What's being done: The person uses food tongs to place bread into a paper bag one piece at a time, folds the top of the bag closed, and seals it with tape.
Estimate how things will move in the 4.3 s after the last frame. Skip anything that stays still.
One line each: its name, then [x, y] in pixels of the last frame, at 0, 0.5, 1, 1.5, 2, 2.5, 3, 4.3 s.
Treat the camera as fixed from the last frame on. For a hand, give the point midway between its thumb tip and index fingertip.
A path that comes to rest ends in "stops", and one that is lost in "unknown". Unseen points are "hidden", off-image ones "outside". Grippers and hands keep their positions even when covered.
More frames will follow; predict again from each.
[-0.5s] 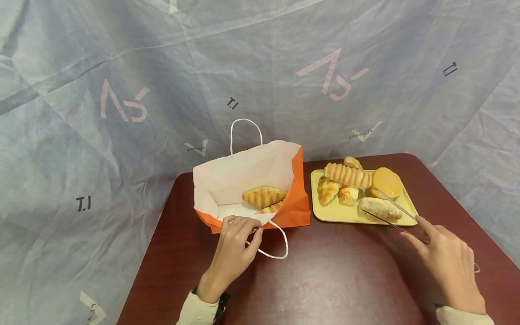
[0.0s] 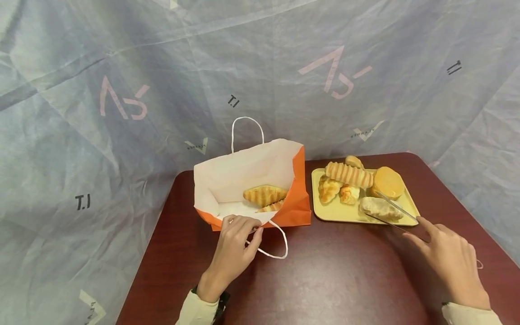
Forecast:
metal food tongs: [407, 220] [406, 218] [407, 220] [407, 222] [406, 222] [401, 221] [399, 217] [382, 215]
pale ridged bread: [381, 209] [381, 209] [381, 209] [379, 208] [379, 207] [376, 203] [371, 196] [352, 192]
right hand: [413, 228] [414, 225] [416, 229] [415, 228] [411, 229] [407, 229] [406, 225] [390, 228]

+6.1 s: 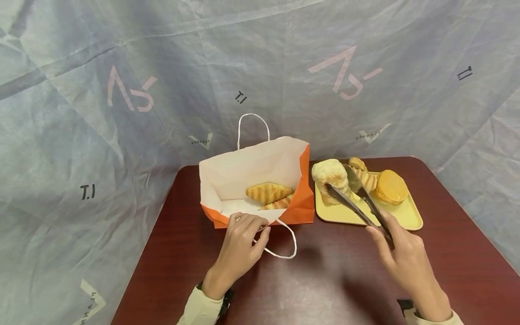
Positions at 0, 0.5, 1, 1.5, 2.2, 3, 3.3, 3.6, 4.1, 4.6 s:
metal food tongs: [367, 209] [353, 208] [338, 204] [328, 202] [313, 199] [304, 197] [302, 197] [298, 200] [300, 202] [306, 203]
pale ridged bread: [331, 180] [314, 176] [293, 173] [281, 175] [265, 175] [257, 177] [254, 178] [254, 183] [250, 198] [250, 198]
right hand: [373, 223] [359, 220] [345, 215] [335, 214] [320, 212] [311, 208] [308, 208] [305, 211] [305, 209] [311, 211]

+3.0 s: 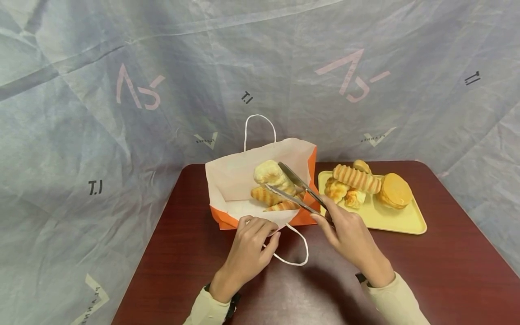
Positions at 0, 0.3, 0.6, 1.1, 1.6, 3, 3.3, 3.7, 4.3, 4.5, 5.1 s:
metal food tongs: [310, 199] [308, 199] [304, 201] [306, 203] [312, 204] [381, 202] [385, 203] [394, 205] [407, 216] [410, 218] [421, 225]
pale ridged bread: [274, 177] [270, 178] [269, 183] [262, 195] stops
right hand: [316, 209] [313, 210] [311, 212] [310, 211] [316, 212] [383, 215] [388, 216] [397, 217] [411, 227] [414, 230] [424, 235]

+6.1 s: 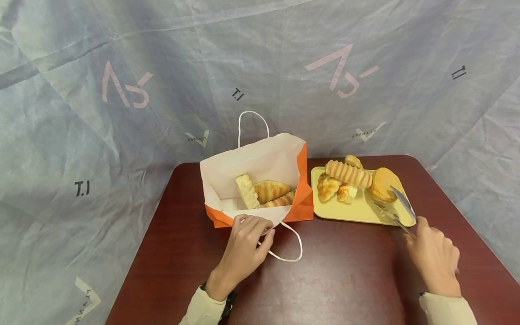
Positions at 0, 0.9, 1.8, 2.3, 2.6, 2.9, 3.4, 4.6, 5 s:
metal food tongs: [409, 219] [403, 211] [404, 216] [406, 212] [404, 210] [402, 210] [399, 208] [392, 204] [389, 203]
round orange-yellow bread: [385, 184] [386, 184] [386, 186] [387, 175] [385, 174] [382, 173] [378, 169] [367, 161] [363, 159]
right hand: [414, 230] [409, 219] [407, 223] [409, 217] [408, 216] [406, 215] [403, 213] [394, 213] [389, 210]

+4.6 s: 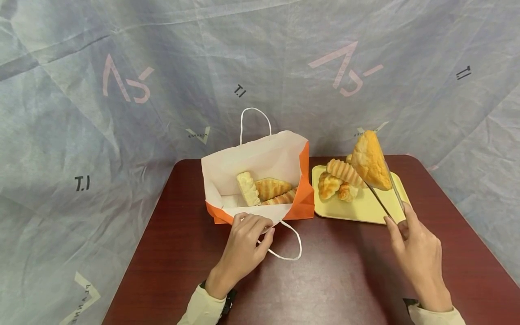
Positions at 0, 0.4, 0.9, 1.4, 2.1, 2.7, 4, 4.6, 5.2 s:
metal food tongs: [394, 204] [391, 203] [385, 203] [377, 205] [360, 202] [338, 200] [299, 200] [293, 198] [284, 198]
round orange-yellow bread: [371, 161] [366, 159] [360, 157] [349, 158] [329, 159] [300, 160] [256, 173] [250, 172] [241, 175]
right hand: [395, 213] [391, 211] [386, 209] [378, 211] [362, 209] [340, 207] [304, 207] [298, 204] [289, 202]

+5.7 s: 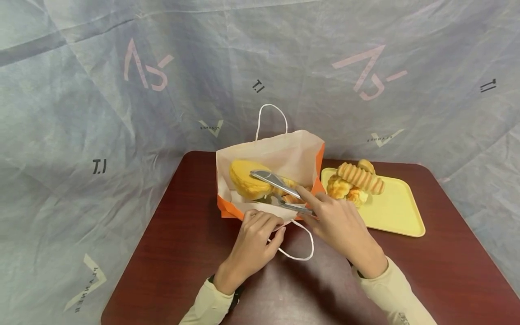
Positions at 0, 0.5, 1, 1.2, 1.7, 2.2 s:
metal food tongs: [295, 199] [296, 200] [295, 197] [296, 200] [307, 194] [332, 183]
round orange-yellow bread: [252, 179] [252, 184] [253, 182] [250, 185] [257, 195] [257, 195]
right hand: [297, 203] [298, 206] [300, 202] [304, 204] [316, 198] [339, 191]

